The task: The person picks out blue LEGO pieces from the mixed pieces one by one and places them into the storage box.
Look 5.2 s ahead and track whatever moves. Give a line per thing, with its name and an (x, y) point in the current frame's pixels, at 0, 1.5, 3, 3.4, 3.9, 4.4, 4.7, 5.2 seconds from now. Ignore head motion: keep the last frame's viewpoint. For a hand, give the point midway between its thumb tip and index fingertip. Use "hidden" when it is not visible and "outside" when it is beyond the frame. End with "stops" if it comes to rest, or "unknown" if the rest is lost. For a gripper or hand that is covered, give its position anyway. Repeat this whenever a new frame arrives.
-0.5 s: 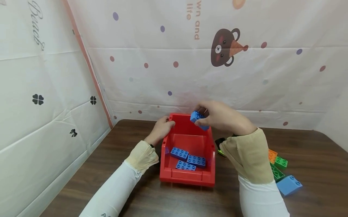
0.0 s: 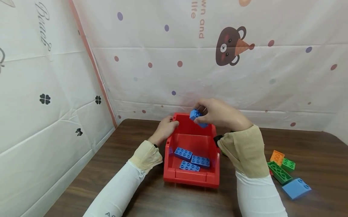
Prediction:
blue 2x4 LEGO brick: (198, 118) (190, 124) (192, 132) (193, 135) (194, 138) (194, 140) (194, 142) (193, 144)
right hand: (196, 118) (187, 124) (189, 131) (189, 134) (190, 138) (189, 140) (189, 142) (189, 144)

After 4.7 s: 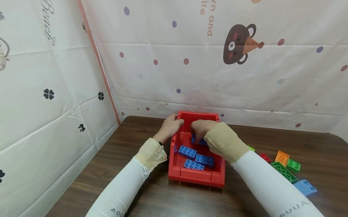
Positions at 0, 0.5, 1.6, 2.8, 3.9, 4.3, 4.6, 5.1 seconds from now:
right hand: (194, 141) (194, 142) (196, 145) (194, 144) (189, 132) (189, 128) (189, 126) (187, 123)

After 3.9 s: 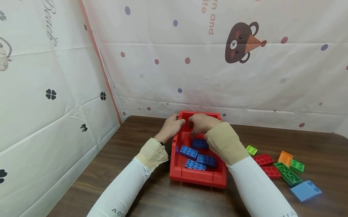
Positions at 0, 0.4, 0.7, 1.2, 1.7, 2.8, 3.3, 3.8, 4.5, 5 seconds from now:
right hand: (190, 132) (190, 128) (190, 126) (189, 123) (189, 120) (196, 118) (200, 121) (206, 124) (219, 128) (231, 132)

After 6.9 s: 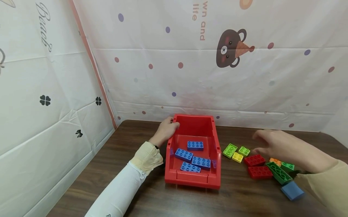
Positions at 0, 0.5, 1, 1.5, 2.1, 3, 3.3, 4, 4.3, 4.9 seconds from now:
right hand: (255, 150) (264, 157) (273, 166) (286, 178) (293, 185) (294, 192) (293, 197) (290, 199) (286, 199) (285, 197)

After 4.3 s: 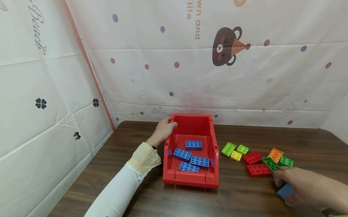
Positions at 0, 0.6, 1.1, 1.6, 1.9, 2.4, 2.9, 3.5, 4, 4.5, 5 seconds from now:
light blue curved LEGO piece: (287, 192) (285, 190) (284, 189) (282, 188) (278, 185) (268, 177) (260, 169) (250, 158) (241, 149) (228, 139) (217, 134)
right hand: (285, 197) (283, 195) (281, 194) (278, 192) (274, 189) (264, 183) (256, 175) (244, 165) (236, 157) (221, 147) (212, 141)

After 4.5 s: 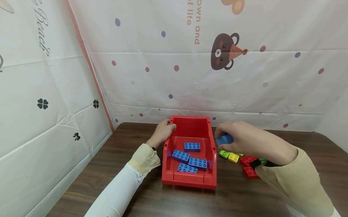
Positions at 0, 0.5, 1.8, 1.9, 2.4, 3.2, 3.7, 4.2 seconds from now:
light blue curved LEGO piece: (226, 140) (215, 135) (201, 135) (200, 136) (196, 139) (194, 142) (193, 144) (193, 146)
right hand: (220, 147) (210, 142) (197, 141) (196, 141) (192, 145) (190, 148) (190, 149) (191, 152)

